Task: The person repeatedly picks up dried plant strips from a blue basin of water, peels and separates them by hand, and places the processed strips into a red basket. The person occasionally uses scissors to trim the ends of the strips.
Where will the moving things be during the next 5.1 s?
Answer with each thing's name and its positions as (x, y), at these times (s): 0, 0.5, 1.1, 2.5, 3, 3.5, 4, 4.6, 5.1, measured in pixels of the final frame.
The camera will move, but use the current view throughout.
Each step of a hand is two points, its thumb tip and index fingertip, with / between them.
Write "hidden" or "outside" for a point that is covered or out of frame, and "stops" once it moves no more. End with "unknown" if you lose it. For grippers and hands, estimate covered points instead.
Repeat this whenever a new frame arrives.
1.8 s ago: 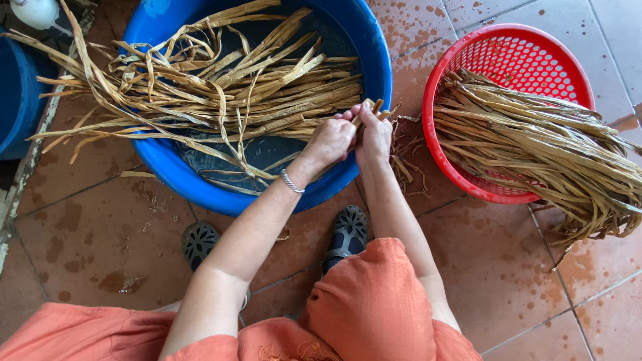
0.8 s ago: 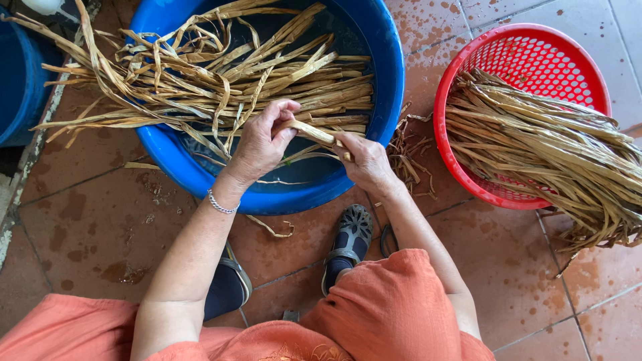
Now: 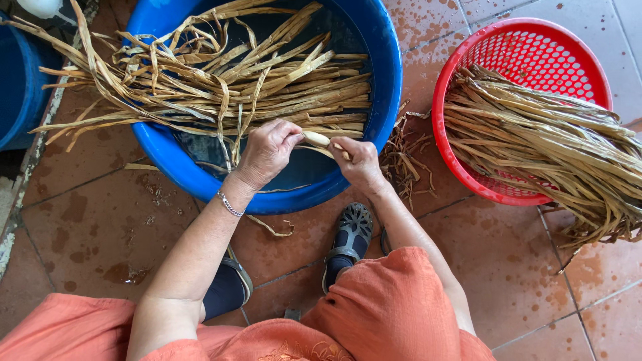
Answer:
bunch of long tan dried plant strips: (315, 142) (324, 151) (326, 149) (346, 128) (369, 127) (380, 130) (382, 146) (331, 170) (326, 180)
left hand: (303, 136)/(298, 132) (323, 158)/(328, 144) (325, 148)/(323, 144) (354, 124)/(358, 130) (365, 133)/(362, 139) (367, 149)/(363, 153) (340, 182)/(333, 188) (256, 171)/(259, 169) (283, 128)/(278, 122)
right hand: (330, 147)/(331, 142) (332, 149)/(331, 140) (333, 151)/(330, 145) (369, 106)/(356, 107) (401, 80)/(394, 88) (440, 61)/(433, 66) (491, 70)/(490, 71) (446, 84)/(423, 91) (407, 95)/(393, 109)

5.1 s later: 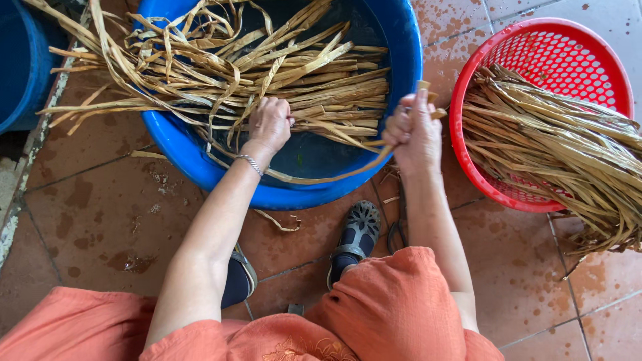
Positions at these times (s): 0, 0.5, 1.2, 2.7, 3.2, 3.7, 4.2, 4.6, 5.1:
bunch of long tan dried plant strips: (336, 176) (341, 179) (361, 161) (334, 190) (346, 197) (349, 191) (334, 189) (332, 185) (331, 184)
left hand: (292, 120)/(287, 114) (302, 96)/(305, 104) (379, 123)/(378, 125) (257, 130)/(264, 128) (341, 120)/(338, 117) (344, 142)/(345, 131) (324, 117)/(322, 116) (326, 122)/(322, 122) (336, 150)/(334, 156)
right hand: (424, 94)/(409, 107) (409, 111)/(397, 109) (399, 101)/(389, 105) (447, 116)/(428, 130) (413, 136)/(406, 130) (392, 128)/(386, 128) (362, 136)/(360, 139) (350, 140)/(351, 133) (351, 139)/(354, 135)

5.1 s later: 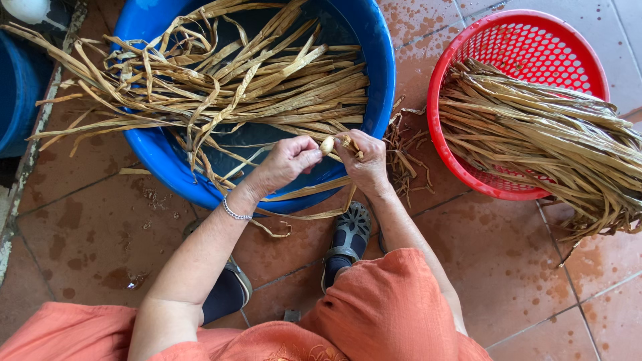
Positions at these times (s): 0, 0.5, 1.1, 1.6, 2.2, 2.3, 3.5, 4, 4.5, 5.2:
bunch of long tan dried plant strips: (319, 187) (326, 183) (325, 174) (333, 171) (319, 145) (319, 148) (377, 121) (327, 185) (330, 190) (322, 182)
left hand: (321, 153)/(320, 159) (330, 155)/(331, 136) (326, 135)/(324, 117) (329, 144)/(333, 133) (382, 138)/(373, 141) (381, 142)/(372, 144) (289, 189)/(284, 191) (269, 130)/(276, 128) (331, 127)/(328, 125) (312, 134)/(314, 124)
right hand: (335, 140)/(337, 137) (332, 144)/(333, 139) (345, 128)/(341, 118) (379, 109)/(367, 112) (437, 74)/(426, 88) (446, 70)/(434, 83) (557, 58)/(552, 57) (448, 115)/(429, 136) (393, 134)/(390, 130) (357, 142)/(355, 139)

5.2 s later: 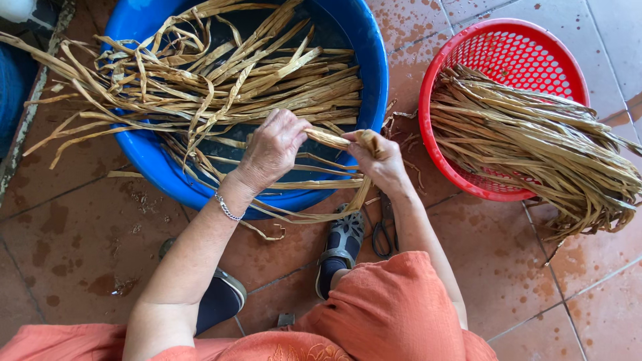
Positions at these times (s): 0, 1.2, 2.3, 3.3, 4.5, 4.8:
bunch of long tan dried plant strips: (316, 185) (309, 180) (317, 179) (316, 154) (317, 127) (322, 132)
left hand: (307, 137)/(308, 127) (300, 143)/(298, 137) (325, 157)/(323, 150) (321, 119)/(322, 127) (339, 133)/(336, 142) (348, 151)/(345, 159)
right hand: (350, 145)/(348, 142) (330, 153)/(333, 151) (332, 159)/(334, 157) (330, 103)/(321, 104) (392, 58)/(380, 70) (427, 46)/(417, 53)

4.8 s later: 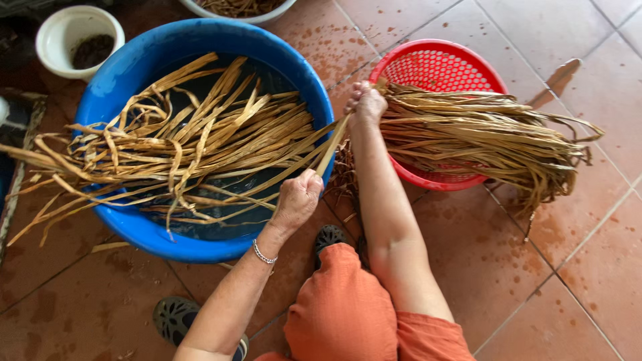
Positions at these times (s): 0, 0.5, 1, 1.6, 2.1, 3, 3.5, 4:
bunch of long tan dried plant strips: (291, 165) (325, 153) (293, 173) (262, 214) (273, 214) (256, 218) (283, 186) (296, 152)
left hand: (317, 176)/(317, 185) (285, 233)/(280, 240) (271, 214)/(265, 185) (217, 150)/(209, 146) (219, 147)/(214, 148) (290, 161)/(292, 168) (294, 202)/(291, 208) (266, 221)/(261, 227)
right hand: (364, 73)/(357, 81) (422, 69)/(415, 72) (344, 102)/(337, 108) (287, 181)/(283, 179) (287, 165)/(290, 160) (290, 149)/(284, 153) (334, 103)/(330, 108) (406, 70)/(401, 70)

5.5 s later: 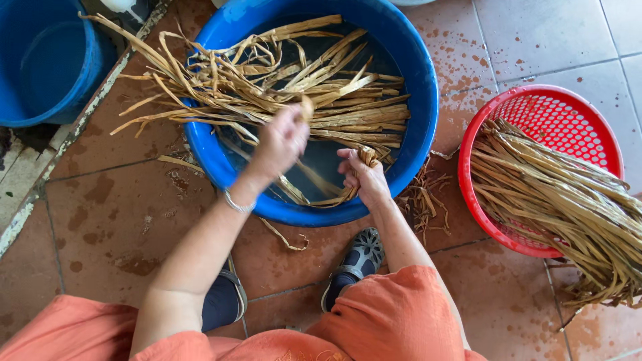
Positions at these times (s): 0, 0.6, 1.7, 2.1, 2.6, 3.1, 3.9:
bunch of long tan dried plant strips: (326, 201) (321, 194) (323, 183) (337, 167) (373, 152) (400, 142) (335, 194)
left hand: (304, 125)/(308, 116) (290, 181)/(292, 181) (376, 156)/(373, 161) (390, 170)/(383, 173) (394, 185)/(388, 185) (325, 196)/(317, 200) (286, 200)/(294, 184)
right hand: (352, 152)/(341, 154) (363, 148)/(357, 142) (391, 132)/(388, 135) (436, 111)/(427, 117) (497, 109)/(495, 109) (552, 93)/(543, 92) (358, 149)/(355, 153)

